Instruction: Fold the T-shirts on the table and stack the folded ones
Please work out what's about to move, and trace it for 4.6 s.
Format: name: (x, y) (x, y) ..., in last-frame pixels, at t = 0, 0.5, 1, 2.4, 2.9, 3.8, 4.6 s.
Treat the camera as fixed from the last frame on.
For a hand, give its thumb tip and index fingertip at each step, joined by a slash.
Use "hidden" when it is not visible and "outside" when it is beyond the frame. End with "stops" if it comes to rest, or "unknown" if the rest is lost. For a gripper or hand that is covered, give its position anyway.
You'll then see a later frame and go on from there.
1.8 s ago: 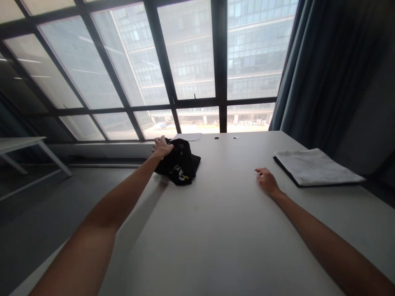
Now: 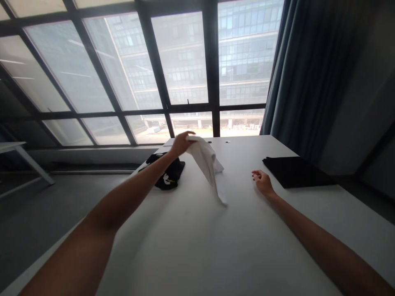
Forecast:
white T-shirt: (206, 163) (152, 162) (161, 165) (150, 181) stops
black T-shirt with pink print: (297, 172) (297, 172) (297, 172) (214, 150) (159, 162) (155, 162) (155, 162)
left hand: (196, 141)/(195, 136) (163, 135)/(153, 124) (168, 162)/(159, 153) (181, 119)/(182, 119) (177, 159)/(179, 154) (227, 202)/(230, 192) (225, 201)/(229, 192)
right hand: (254, 174)/(251, 173) (250, 182)/(246, 180) (259, 172)/(255, 169) (291, 176)/(289, 171) (283, 178)/(281, 174) (235, 201)/(230, 191) (239, 199)/(232, 192)

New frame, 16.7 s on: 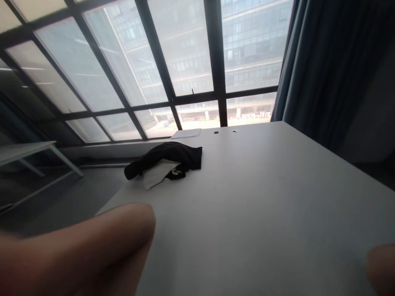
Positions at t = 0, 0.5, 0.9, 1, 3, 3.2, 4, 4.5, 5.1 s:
black T-shirt with pink print: (165, 153) (165, 153) (165, 153) (165, 153) (165, 153) (165, 153) (165, 153) (161, 153) (185, 157)

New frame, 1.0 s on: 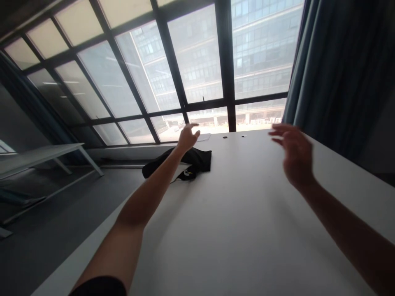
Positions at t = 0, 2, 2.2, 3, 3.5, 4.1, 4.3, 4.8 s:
black T-shirt with pink print: (188, 159) (188, 159) (188, 159) (188, 159) (178, 154) (203, 155) (212, 160) (218, 162)
left hand: (199, 135)/(197, 130) (224, 187)/(227, 187) (224, 187)/(227, 187) (220, 183)/(224, 182) (209, 167)/(208, 162) (243, 166)/(244, 163) (259, 191)/(262, 180) (198, 156)/(202, 152)

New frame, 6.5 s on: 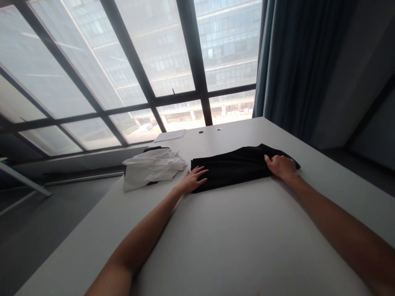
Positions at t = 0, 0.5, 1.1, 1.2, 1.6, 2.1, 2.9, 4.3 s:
black T-shirt with pink print: (239, 167) (236, 168) (237, 166) (240, 170) (242, 176) (243, 175) (249, 161) hidden
left hand: (207, 180)/(209, 171) (197, 162)/(195, 156) (194, 168)/(195, 167) (196, 180)/(198, 179) (204, 197)/(207, 182) (204, 194)/(207, 181) (201, 155)/(205, 146) unknown
right hand: (266, 157)/(272, 164) (266, 152)/(267, 146) (286, 159)/(283, 162) (291, 170)/(286, 172) (282, 170)/(278, 167) (272, 153)/(274, 147) (286, 145)/(290, 144) (266, 236)/(271, 242)

